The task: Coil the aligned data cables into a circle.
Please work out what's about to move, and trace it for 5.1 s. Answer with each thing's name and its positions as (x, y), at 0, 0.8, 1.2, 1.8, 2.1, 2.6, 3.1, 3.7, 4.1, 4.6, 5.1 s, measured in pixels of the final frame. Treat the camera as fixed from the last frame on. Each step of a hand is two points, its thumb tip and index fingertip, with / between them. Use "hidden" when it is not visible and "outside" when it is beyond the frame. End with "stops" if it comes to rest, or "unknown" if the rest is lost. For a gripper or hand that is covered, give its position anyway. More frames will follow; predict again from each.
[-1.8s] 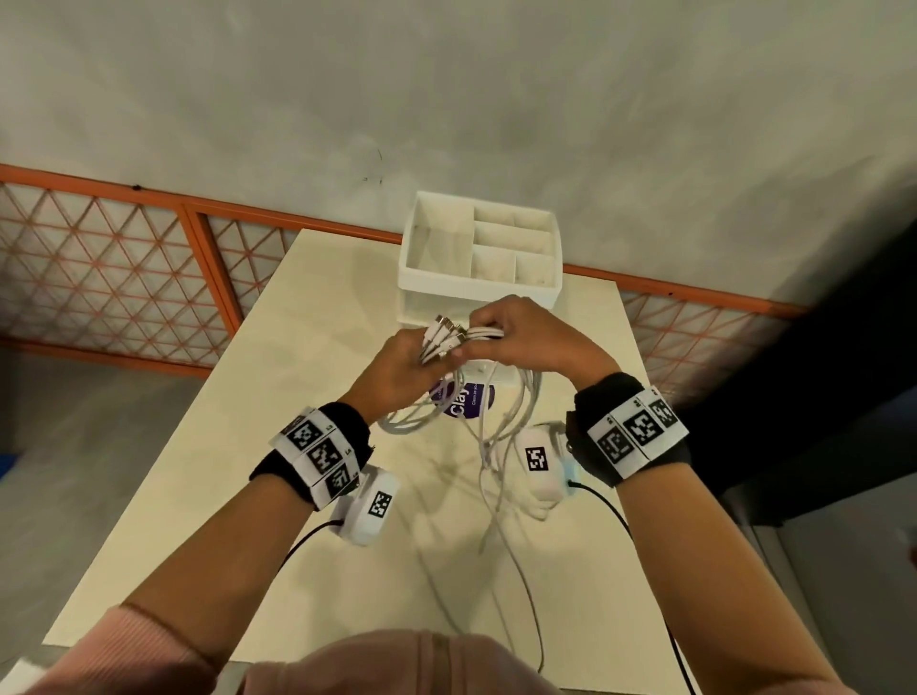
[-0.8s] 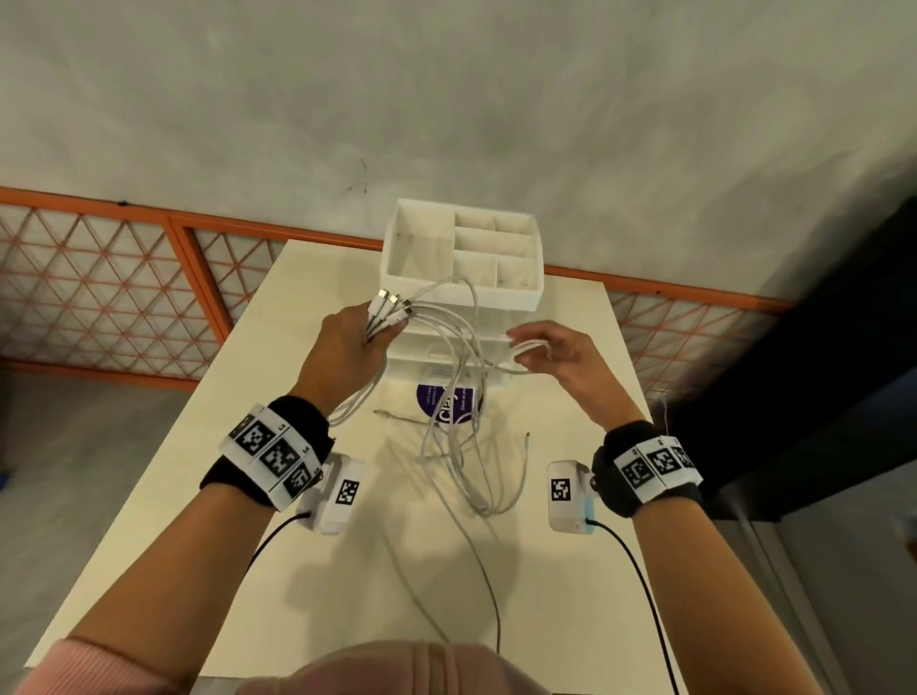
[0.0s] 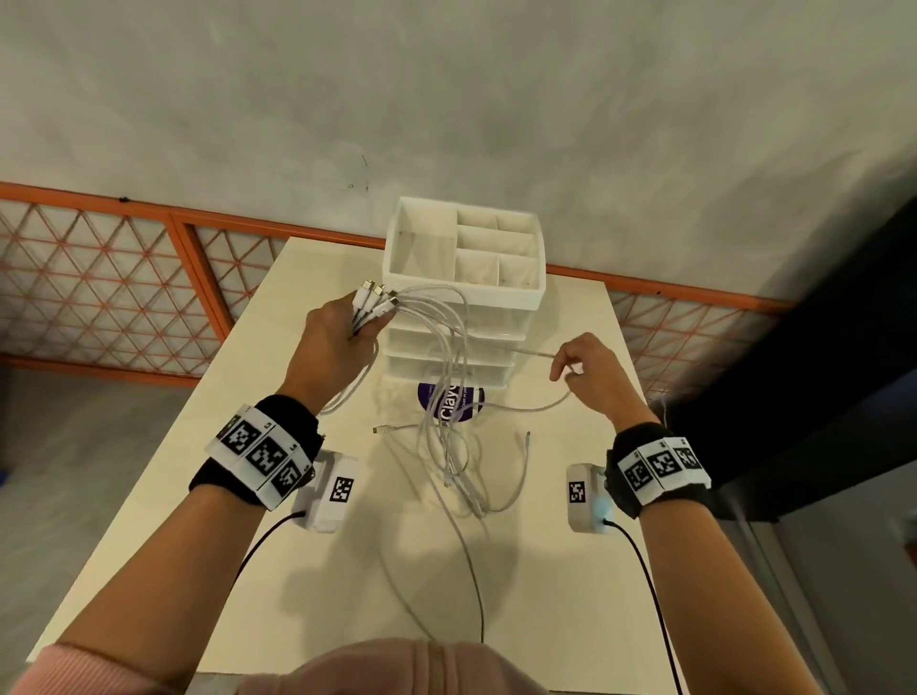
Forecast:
bundle of white data cables: (434, 361) (440, 359) (443, 340) (442, 377) (448, 377) (432, 358) (436, 379) (426, 390) (418, 365) (450, 388) (468, 366)
left hand: (388, 308)/(377, 324) (404, 296)/(401, 304) (376, 296)/(371, 309) (444, 384)/(454, 313) (425, 331)/(421, 329) (390, 301)/(385, 307) (416, 324)/(410, 329) (438, 309)/(435, 318) (410, 263)/(410, 296) (428, 329)/(457, 367) (437, 318)/(415, 361)
right hand: (575, 379)/(555, 376) (460, 355)/(442, 346) (478, 384)/(490, 383) (452, 358)/(453, 372) (485, 356)/(473, 356) (533, 355)/(552, 384) (478, 404)/(492, 319) (521, 419)/(552, 346) (418, 393)/(433, 410) (440, 339)/(480, 378) (499, 316)/(511, 374)

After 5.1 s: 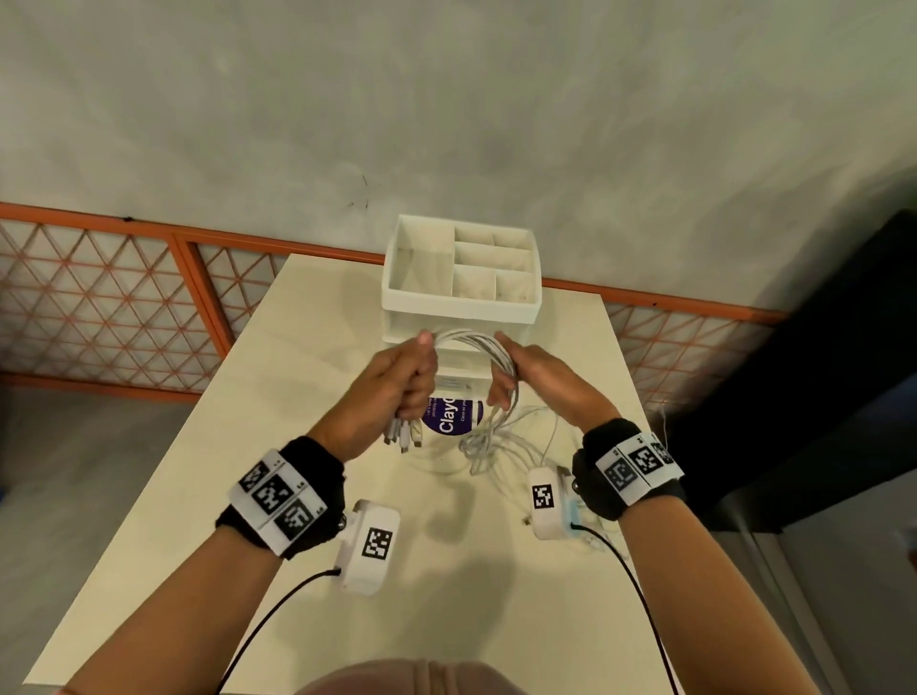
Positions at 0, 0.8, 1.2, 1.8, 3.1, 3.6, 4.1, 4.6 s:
bundle of white data cables: (466, 380) (456, 391) (449, 380) (407, 371) (467, 395) (457, 385) (504, 413) (479, 383)
left hand: (434, 334)/(414, 376) (463, 351)/(480, 377) (434, 320)/(444, 357) (350, 285)/(366, 313) (488, 354)/(492, 403) (467, 354)/(460, 385) (527, 411)/(498, 443) (474, 360)/(476, 399)
right hand: (495, 330)/(508, 388) (459, 347)/(477, 338) (451, 343)/(441, 407) (468, 412)/(446, 426) (474, 385)/(484, 363) (500, 388)/(528, 398) (492, 342)/(505, 341) (528, 339)/(501, 319)

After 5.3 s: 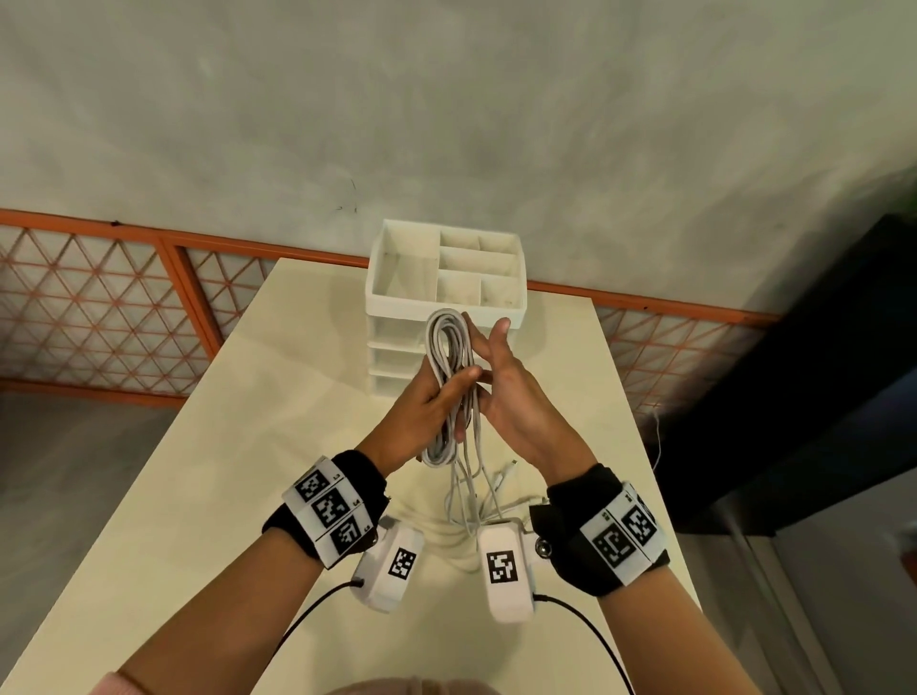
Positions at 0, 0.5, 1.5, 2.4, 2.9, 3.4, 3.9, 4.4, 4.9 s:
bundle of white data cables: (451, 393) (421, 378) (386, 381) (456, 394) (436, 411) (465, 425) (438, 415) (451, 400) (453, 389)
left hand: (479, 364)/(486, 368) (436, 337)/(458, 374) (361, 316)/(376, 335) (473, 364)/(485, 405) (464, 392)/(464, 412) (512, 430)/(482, 441) (465, 403)/(459, 429) (474, 372)/(467, 403) (474, 364)/(475, 388)
right hand: (499, 317)/(454, 317) (462, 345)/(411, 352) (423, 450)/(401, 404) (462, 419)/(486, 363) (477, 422)/(500, 414) (463, 379)/(479, 366) (505, 353)/(516, 365) (495, 359)/(497, 374) (497, 353)/(495, 353)

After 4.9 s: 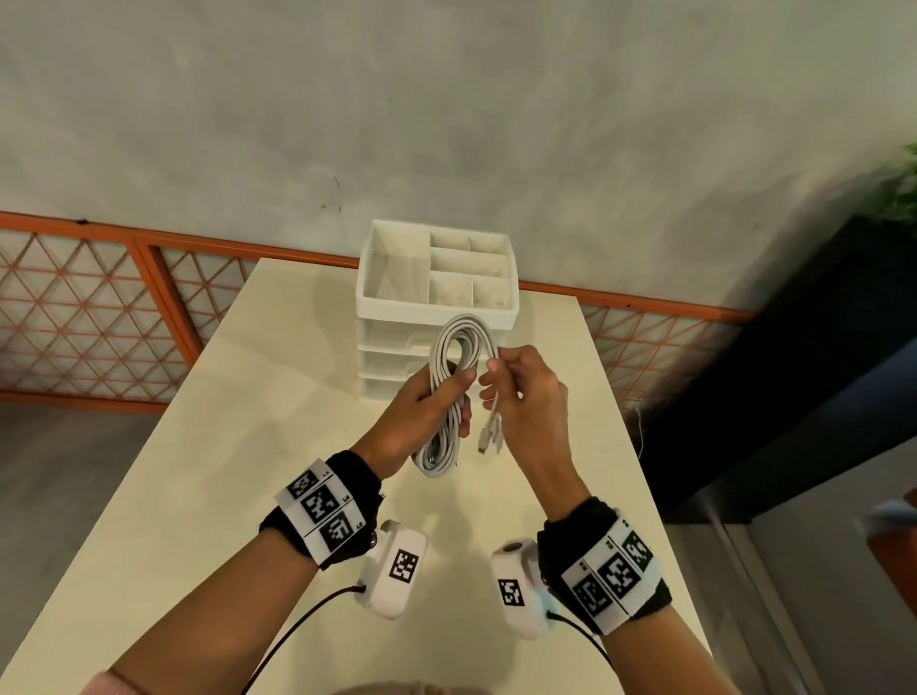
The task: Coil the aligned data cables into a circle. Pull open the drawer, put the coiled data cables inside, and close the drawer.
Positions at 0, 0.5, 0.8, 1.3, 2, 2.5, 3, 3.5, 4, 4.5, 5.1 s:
bundle of white data cables: (453, 394) (449, 404) (445, 398) (455, 398) (463, 422) (461, 436) (457, 443) (499, 431) (454, 372) (437, 381) (434, 375)
translucent plastic drawer: (423, 367) (423, 367) (423, 367) (423, 367) (423, 367) (423, 367) (423, 367) (428, 366) (423, 384) (418, 384) (413, 384)
left hand: (474, 369)/(474, 392) (478, 384)/(503, 380) (465, 377)/(470, 356) (484, 385)/(490, 401) (487, 391)/(498, 364) (464, 343)/(450, 377) (459, 369)/(445, 392) (415, 346)/(424, 367) (412, 395)/(427, 407) stops
right hand: (496, 357)/(494, 356) (484, 384)/(480, 366) (478, 365)/(466, 365) (419, 438)/(417, 397) (446, 466)/(455, 453) (448, 478)/(462, 468) (439, 466)/(457, 466) (477, 446)/(480, 429) (441, 393)/(434, 371) (416, 400)/(416, 385) (417, 390)/(442, 352)

